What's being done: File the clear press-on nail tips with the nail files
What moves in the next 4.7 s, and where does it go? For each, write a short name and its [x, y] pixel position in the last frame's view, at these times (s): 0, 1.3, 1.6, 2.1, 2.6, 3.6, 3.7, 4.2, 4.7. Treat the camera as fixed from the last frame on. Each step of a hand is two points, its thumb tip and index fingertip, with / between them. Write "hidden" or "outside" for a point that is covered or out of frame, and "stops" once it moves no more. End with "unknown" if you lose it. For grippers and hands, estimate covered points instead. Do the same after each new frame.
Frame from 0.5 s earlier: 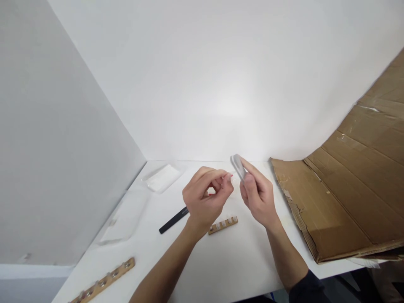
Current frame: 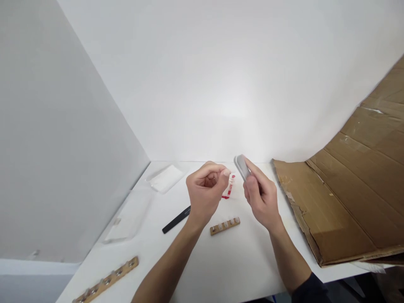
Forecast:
gray nail files: [246, 174] [241, 169] [258, 172] [262, 172] [260, 174] [251, 176] [251, 175] [251, 172] [265, 165]
clear press-on nail tip: [227, 172] [224, 165] [231, 169] [240, 171] [248, 177] [238, 177] [238, 176] [237, 173] [231, 203]
left hand: [228, 169]/[228, 177] [225, 163]/[224, 170] [234, 167]/[230, 175] [243, 169]/[241, 178] [243, 186]/[249, 180] [236, 177]/[240, 175] [236, 176]/[239, 174] [239, 175]/[241, 171] [231, 210]/[232, 202]
right hand: [243, 175]/[235, 157] [240, 168]/[236, 157] [242, 172]/[240, 165] [247, 167]/[245, 171] [247, 175]/[247, 180] [240, 177]/[234, 179] [240, 175]/[235, 178] [238, 171]/[240, 179] [252, 162]/[251, 167]

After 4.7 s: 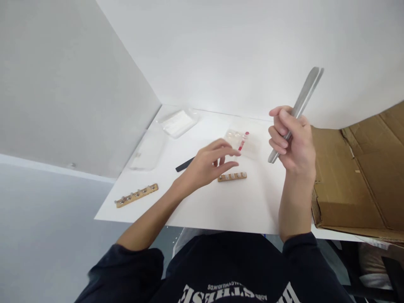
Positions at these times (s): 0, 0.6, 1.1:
gray nail files: [295, 114] [306, 113] [307, 114]
clear press-on nail tip: [239, 157] [219, 176] [219, 176]
left hand: [238, 164]/[239, 157] [222, 178]/[222, 176] [222, 179]/[223, 176]
right hand: [277, 106]/[273, 117] [300, 100]/[290, 111] [303, 100]/[290, 110]

